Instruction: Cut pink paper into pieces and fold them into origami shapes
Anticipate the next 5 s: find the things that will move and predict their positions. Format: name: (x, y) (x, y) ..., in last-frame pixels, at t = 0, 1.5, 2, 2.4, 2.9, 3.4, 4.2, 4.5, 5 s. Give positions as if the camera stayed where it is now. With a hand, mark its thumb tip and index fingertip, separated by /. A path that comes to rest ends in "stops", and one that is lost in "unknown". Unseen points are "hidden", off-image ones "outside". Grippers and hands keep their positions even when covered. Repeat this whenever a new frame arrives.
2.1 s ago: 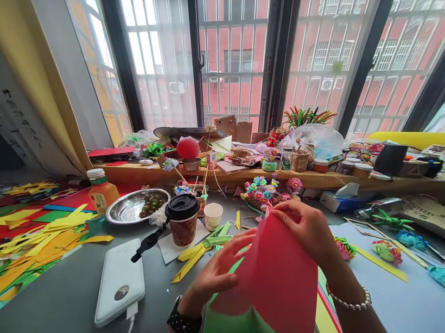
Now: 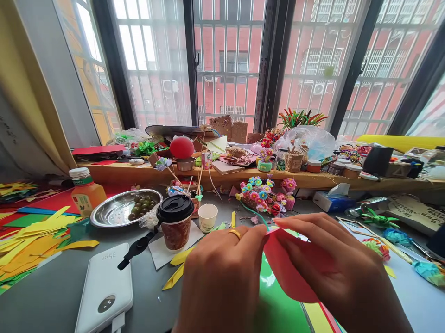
pink paper sheet: (292, 264) (266, 308) (264, 281) (262, 235) (270, 241) (262, 248) (265, 257) (266, 256) (261, 240)
left hand: (256, 238)/(265, 236) (251, 271)/(254, 280) (229, 228)/(230, 238) (226, 210)/(219, 192) (229, 202)/(232, 203) (230, 201)/(236, 203) (224, 203)/(225, 206) (225, 207)/(225, 205) (223, 201)/(221, 204)
right hand: (289, 243)/(278, 232) (274, 267)/(288, 282) (290, 230)/(281, 198) (289, 217)/(285, 212) (303, 207)/(299, 204) (299, 206)/(297, 206) (300, 207)/(301, 211) (298, 208)/(297, 210) (299, 210)/(290, 211)

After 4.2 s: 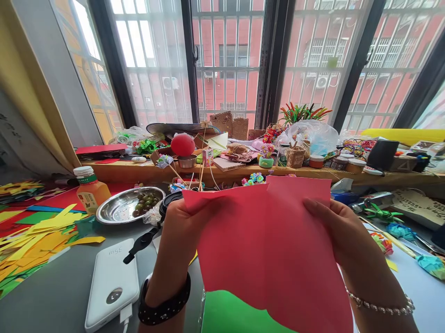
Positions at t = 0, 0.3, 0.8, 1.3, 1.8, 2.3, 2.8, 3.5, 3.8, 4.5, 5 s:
pink paper sheet: (266, 250) (267, 249) (262, 234) (261, 242) (260, 230) (258, 240) (257, 235) (257, 240) (258, 240) (257, 229) (261, 238)
left hand: (224, 197)/(226, 201) (226, 202)/(225, 200) (223, 196)/(222, 199) (216, 196)/(216, 197) (224, 197)/(224, 195) (216, 198)/(215, 193) (218, 197)/(216, 195) (220, 196)/(221, 195) stops
right hand: (301, 201)/(302, 205) (299, 202)/(298, 205) (300, 204)/(291, 206) (300, 204)/(301, 206) (300, 201)/(297, 201) (294, 208)/(294, 209) (291, 207)/(293, 211) (288, 207)/(289, 211) (288, 207)/(290, 212) (289, 205)/(290, 210) (298, 209)/(294, 209)

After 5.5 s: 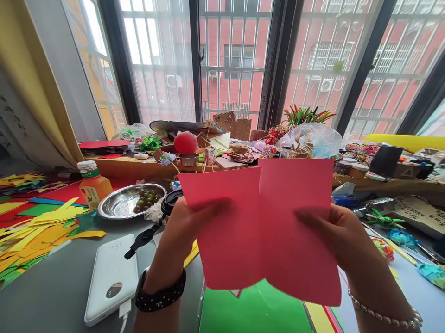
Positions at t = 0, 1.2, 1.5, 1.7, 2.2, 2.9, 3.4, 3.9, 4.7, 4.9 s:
pink paper sheet: (261, 227) (265, 231) (267, 239) (268, 240) (266, 239) (260, 219) (256, 207) (266, 230) (271, 229) (257, 219)
left hand: (232, 200)/(230, 196) (231, 200)/(230, 197) (232, 200)/(228, 196) (232, 199)/(227, 196) (231, 200)/(226, 202) (229, 197)/(224, 193) (227, 192)/(229, 193) unknown
right hand: (296, 210)/(296, 213) (299, 210)/(298, 214) (298, 209)/(297, 214) (297, 208)/(296, 212) (294, 207)/(293, 214) (300, 211)/(292, 213) (331, 199)/(298, 200) (284, 208)/(277, 210) (291, 222)/(280, 220) (298, 214)/(289, 211)

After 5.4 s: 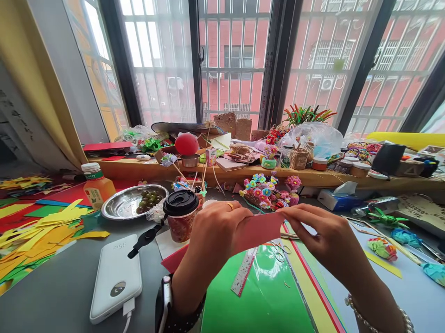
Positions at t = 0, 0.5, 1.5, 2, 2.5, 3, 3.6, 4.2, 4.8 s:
pink paper sheet: (247, 234) (254, 226) (271, 259) (264, 235) (270, 224) (269, 213) (273, 232) (276, 234) (269, 297)
left hand: (247, 217)/(252, 219) (234, 195)/(236, 195) (285, 216)/(288, 208) (277, 215)/(270, 192) (252, 206)/(249, 203) (248, 208)/(249, 179) (259, 216)/(264, 208) (261, 220)/(266, 208) (252, 255)/(261, 258)
right hand: (291, 218)/(279, 215) (295, 214)/(284, 213) (260, 252)/(267, 250) (279, 225)/(276, 228) (288, 197)/(294, 180) (281, 203)/(276, 201) (274, 213)/(267, 205) (278, 213)/(268, 206) (277, 261)/(270, 268)

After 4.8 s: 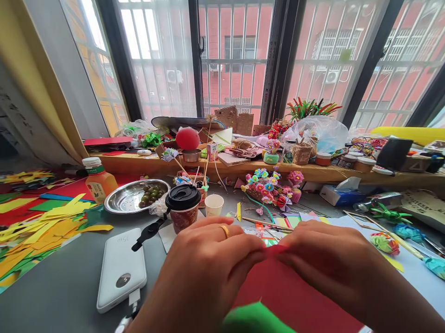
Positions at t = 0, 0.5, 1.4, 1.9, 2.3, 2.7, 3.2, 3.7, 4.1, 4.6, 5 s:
pink paper sheet: (278, 291) (270, 296) (271, 297) (272, 296) (270, 291) (269, 293) (272, 264) (265, 203) (266, 216) (270, 234) (275, 240)
left hand: (260, 249)/(269, 252) (253, 247)/(262, 260) (262, 251)/(264, 264) (264, 251)/(262, 260) (254, 273)/(235, 271) (252, 273)/(234, 274) (234, 227)/(226, 236) (218, 183)/(194, 159) (235, 197)/(235, 198) (235, 195)/(233, 194) (237, 195)/(235, 191)
right hand: (285, 255)/(277, 263) (273, 262)/(271, 266) (271, 257)/(273, 265) (275, 257)/(274, 262) (283, 262)/(287, 258) (285, 262)/(292, 257) (308, 208)/(282, 189) (304, 202)/(303, 202) (301, 200)/(301, 197) (307, 195)/(306, 202) (313, 192)/(305, 199)

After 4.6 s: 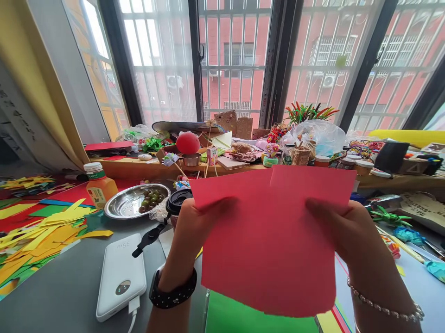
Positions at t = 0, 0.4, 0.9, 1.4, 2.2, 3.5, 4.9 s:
pink paper sheet: (270, 239) (274, 245) (276, 246) (276, 244) (272, 241) (269, 237) (250, 205)
left hand: (236, 200)/(233, 199) (237, 200)/(235, 197) (239, 201)/(235, 194) (238, 198)/(235, 193) (234, 196)/(232, 193) (236, 202)/(235, 206) (224, 195)/(219, 196)
right hand: (305, 200)/(304, 207) (311, 198)/(304, 204) (312, 195)/(310, 200) (310, 194)/(307, 196) (306, 197)/(306, 197) (305, 194)/(306, 194) (311, 195)/(299, 188)

